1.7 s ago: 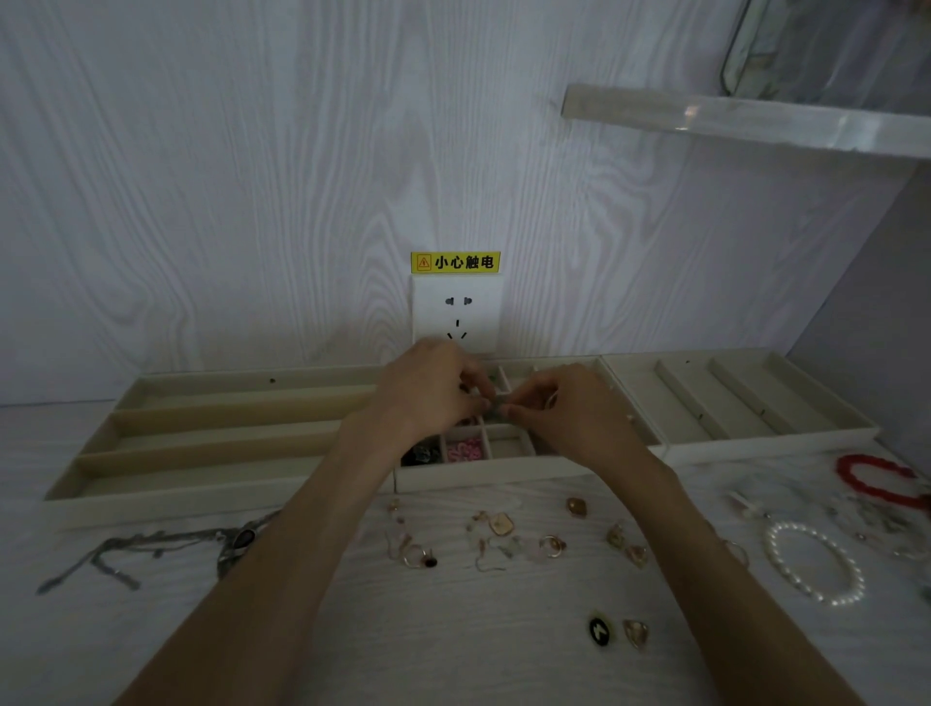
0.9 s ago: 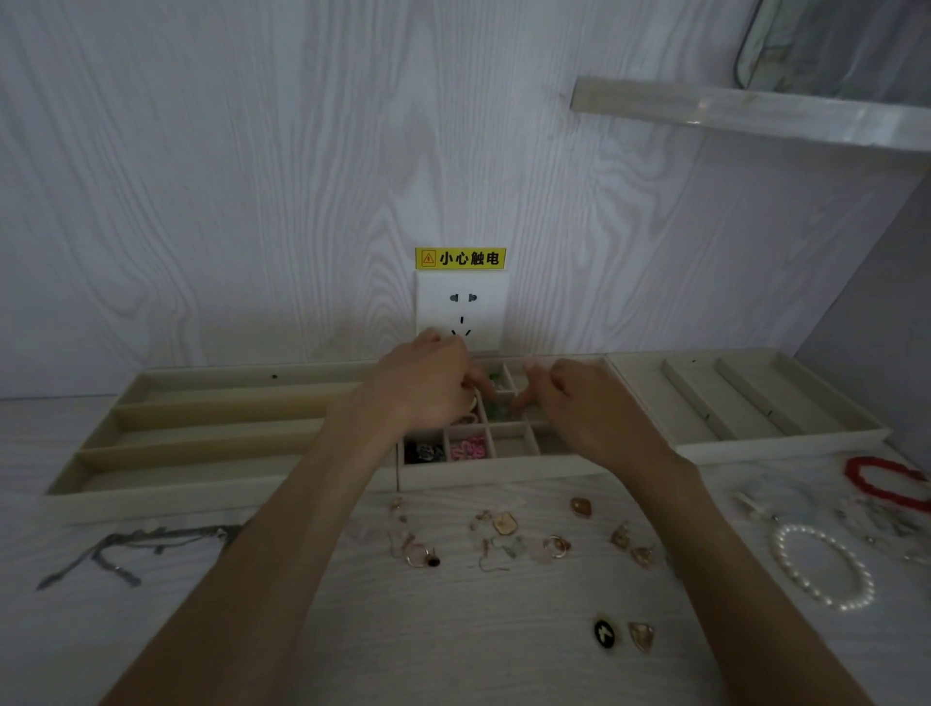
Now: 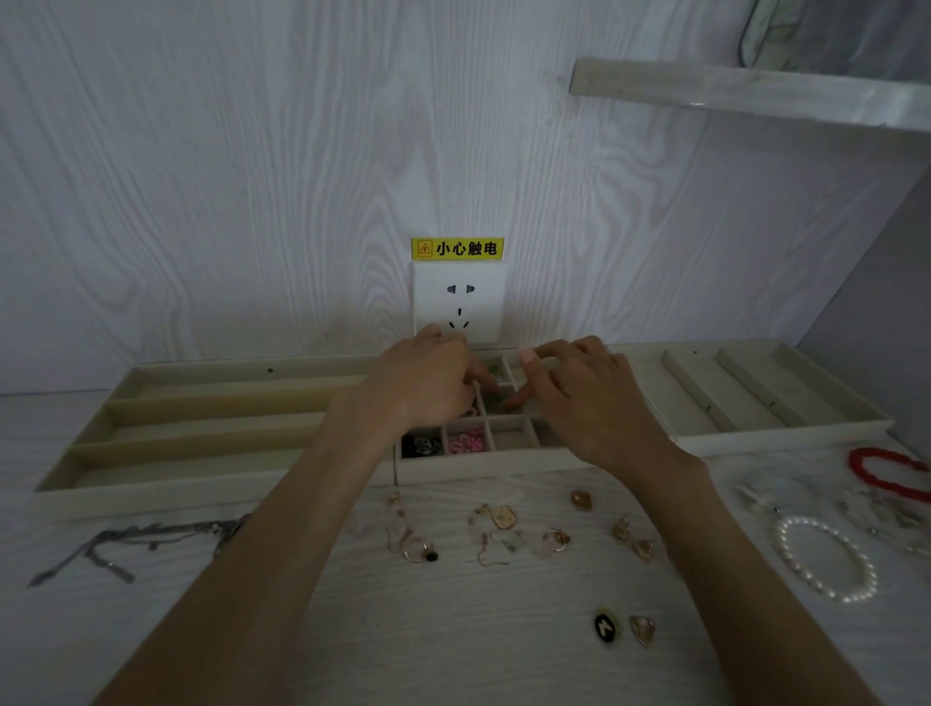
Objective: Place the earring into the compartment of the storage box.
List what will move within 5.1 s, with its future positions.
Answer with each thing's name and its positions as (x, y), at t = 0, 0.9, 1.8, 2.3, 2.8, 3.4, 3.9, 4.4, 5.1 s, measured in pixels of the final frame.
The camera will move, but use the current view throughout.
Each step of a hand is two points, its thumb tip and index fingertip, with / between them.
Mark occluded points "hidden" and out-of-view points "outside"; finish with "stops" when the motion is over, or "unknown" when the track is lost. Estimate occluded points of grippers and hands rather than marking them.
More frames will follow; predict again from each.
pale bead drop earring: (524, 542) (524, 542) (524, 542) (523, 457) (511, 366) (511, 427) (514, 431) hidden hidden
pale bead drop earring: (354, 524) (354, 524) (354, 524) (354, 524) (354, 524) (354, 524) (354, 524) (354, 524) (364, 473)
left hand: (462, 379)/(504, 375) (465, 356)/(507, 346) (378, 543)/(424, 535) (516, 495)/(538, 457) (493, 356)/(491, 345) (511, 416)/(515, 404) (514, 418)/(513, 402) (471, 418)/(477, 408) (344, 490)/(360, 460)
right hand: (525, 356)/(510, 389) (566, 308)/(529, 365) (518, 553)/(525, 521) (523, 466)/(521, 465) (525, 375)/(525, 367) (518, 424)/(509, 419) (547, 416)/(513, 427) (512, 426)/(487, 424) (370, 475)/(370, 471)

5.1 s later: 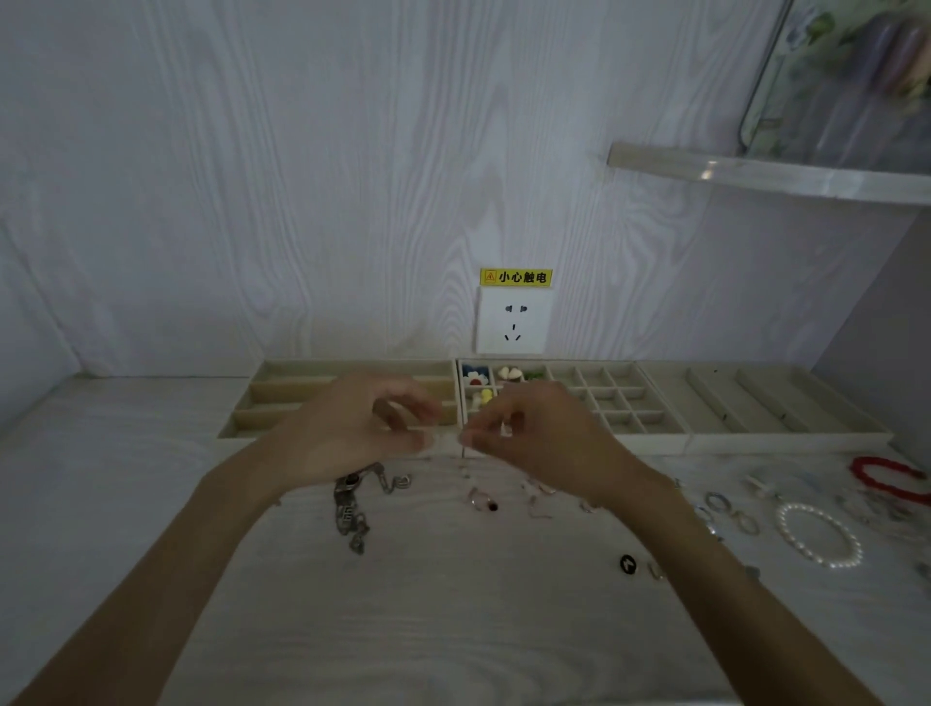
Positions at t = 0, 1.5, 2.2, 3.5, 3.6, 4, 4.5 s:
pale bead drop earring: (448, 435) (557, 421) stops
left hand: (439, 441)/(452, 419) (524, 386)/(550, 390) (538, 397)/(564, 429) (534, 397)/(551, 422) (533, 391)/(548, 415) (510, 395)/(538, 403) (444, 488)/(477, 478)
right hand: (456, 433)/(454, 433) (563, 409)/(552, 411) (580, 405)/(540, 426) (585, 401)/(538, 425) (588, 388)/(542, 409) (594, 432)/(562, 434) (481, 515)/(472, 472)

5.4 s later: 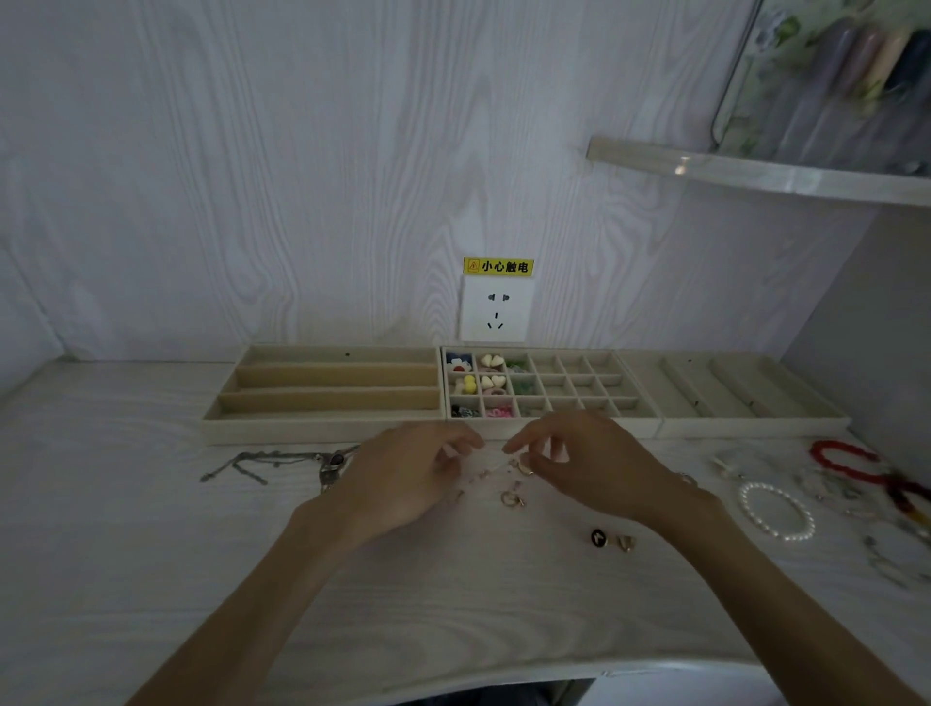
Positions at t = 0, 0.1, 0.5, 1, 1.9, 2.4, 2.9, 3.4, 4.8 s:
long pink hook earring: (473, 482) (473, 482) (467, 475) (524, 360) (570, 389) (567, 402) (562, 406) stops
long pink hook earring: (515, 482) (515, 482) (515, 482) (515, 482) (515, 482) (515, 482) (515, 482) (515, 482) (568, 380)
left hand: (459, 457)/(486, 441) (451, 451)/(475, 445) (474, 482)/(477, 460) (530, 374)/(531, 356) (573, 386)/(566, 371) (567, 401)/(560, 388) (568, 337)/(563, 379) (568, 370)/(558, 400) (542, 349)/(550, 368)
right hand: (519, 452)/(497, 446) (508, 449)/(490, 436) (468, 462)/(461, 457) (550, 351)/(543, 346) (574, 386)/(580, 369) (571, 395)/(575, 378) (562, 406)/(562, 385) (598, 354)/(576, 402) (581, 371)/(575, 364)

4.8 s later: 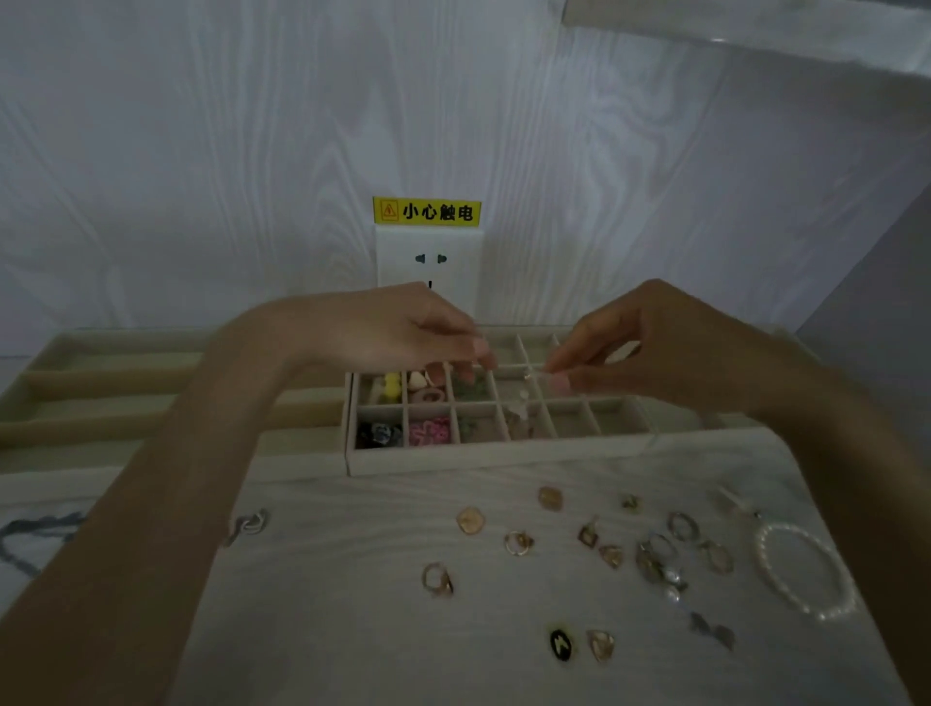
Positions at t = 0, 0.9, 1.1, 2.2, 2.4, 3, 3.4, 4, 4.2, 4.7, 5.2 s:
long pink hook earring: (525, 396) (539, 403) (537, 402) (523, 421) stops
left hand: (489, 344)/(502, 370) (547, 389)/(546, 392) (539, 384)/(541, 390) (478, 405)/(521, 414) (481, 408)/(516, 415) (504, 416)/(521, 438) (501, 394)/(509, 418) (513, 407)/(509, 435) (508, 383)/(505, 416) (503, 388)/(532, 406) (503, 398)/(520, 416)
right hand: (545, 387)/(537, 372) (541, 402)/(542, 403) (532, 406)/(536, 403) (579, 396)/(519, 406) (577, 403)/(525, 422) (574, 404)/(525, 423) (566, 404)/(529, 418) (526, 388)/(530, 392) (522, 405)/(524, 404) (531, 406)/(532, 427) (591, 404)/(518, 426)

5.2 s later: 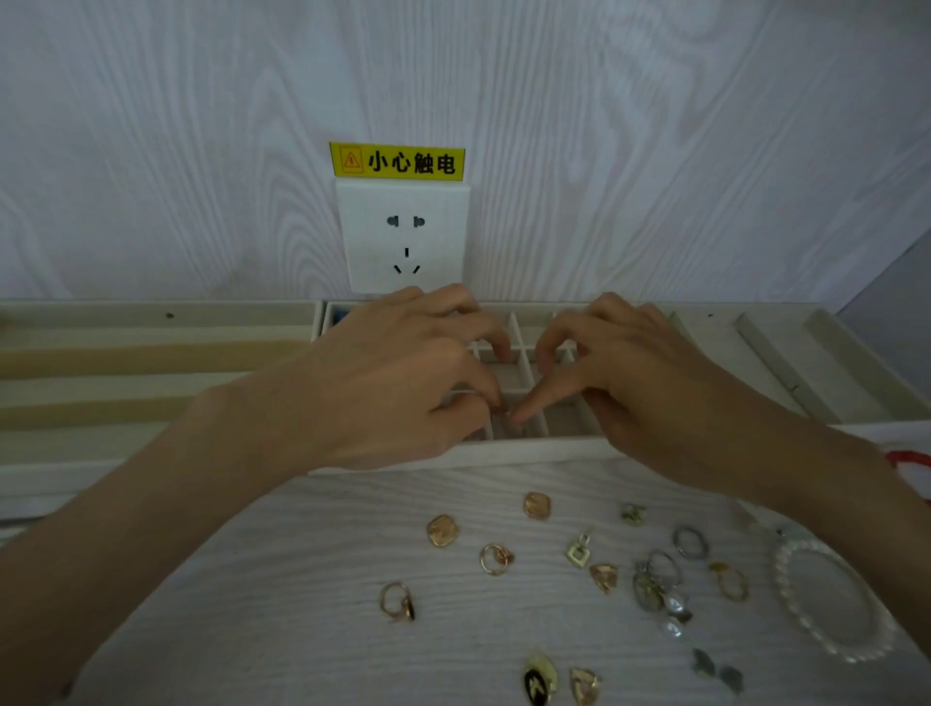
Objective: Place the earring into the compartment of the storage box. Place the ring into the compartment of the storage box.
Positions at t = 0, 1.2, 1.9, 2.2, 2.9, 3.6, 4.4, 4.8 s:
black oval earring with gold rim: (535, 684) (535, 684) (491, 549) (498, 500) (479, 427) (465, 292) (486, 335) (486, 333)
black oval earring with gold rim: (543, 670) (543, 670) (502, 542) (488, 499) stops
gold ring with black stone: (397, 600) (397, 600) (400, 528) (401, 501) stops
rose gold ring with ornament: (496, 559) (496, 559) (481, 511) (476, 493) stops
left hand: (482, 393)/(507, 410) (371, 476)/(429, 469) (422, 553)/(435, 536) (403, 522)/(417, 478) (471, 437)/(484, 435) (426, 328)/(429, 317) (334, 317)/(316, 321) (333, 317)/(318, 321)
right hand: (591, 398)/(503, 422) (603, 544)/(557, 532) (494, 554)/(474, 549) (487, 500)/(483, 492) (486, 440)/(479, 391) (474, 289)/(472, 279) (487, 327)/(486, 320) (484, 323)/(482, 315)

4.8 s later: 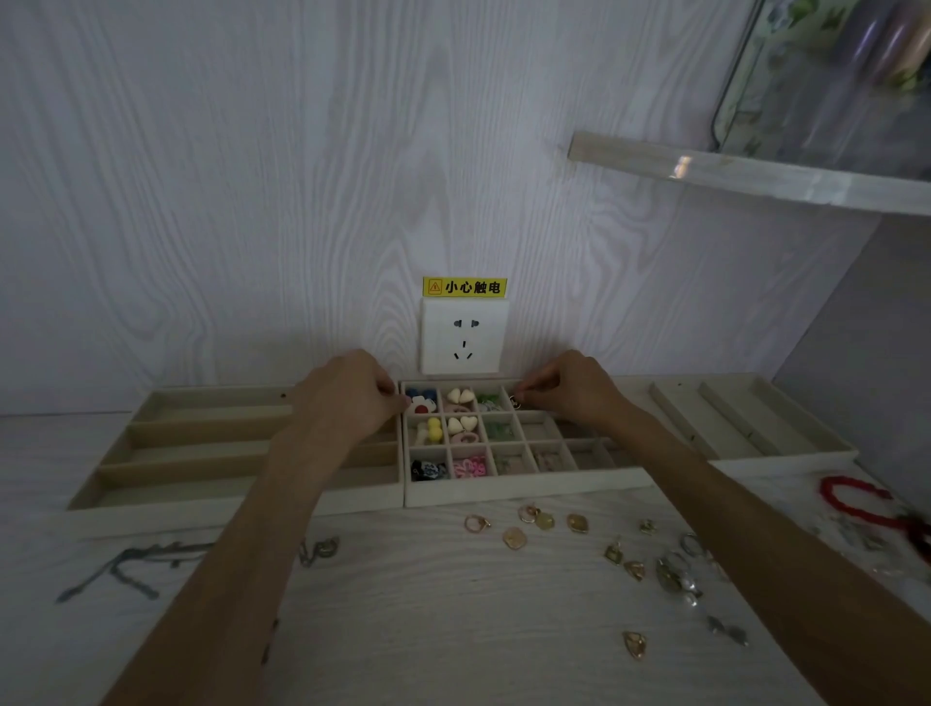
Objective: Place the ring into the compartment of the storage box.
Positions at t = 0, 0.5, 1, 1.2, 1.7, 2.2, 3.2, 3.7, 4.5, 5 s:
black oval earring with gold rim: (544, 520) (544, 520) (544, 520) (548, 519) (575, 506) (549, 475) (528, 400) stops
left hand: (412, 391)/(396, 396) (453, 389)/(459, 372) (507, 543)/(522, 516) (515, 530)/(528, 508) (599, 542)/(588, 511) (546, 472)/(566, 481) (400, 433)/(399, 420) (404, 396)/(412, 371) (527, 392)/(514, 396) (528, 390)/(503, 398)
right hand: (516, 394)/(512, 389) (548, 403)/(550, 400) (551, 507)/(546, 492) (543, 513)/(546, 505) (583, 495)/(601, 529) (562, 471)/(557, 467) (528, 384)/(528, 381) (543, 376)/(533, 374) (560, 398)/(517, 383) (561, 394)/(517, 382)

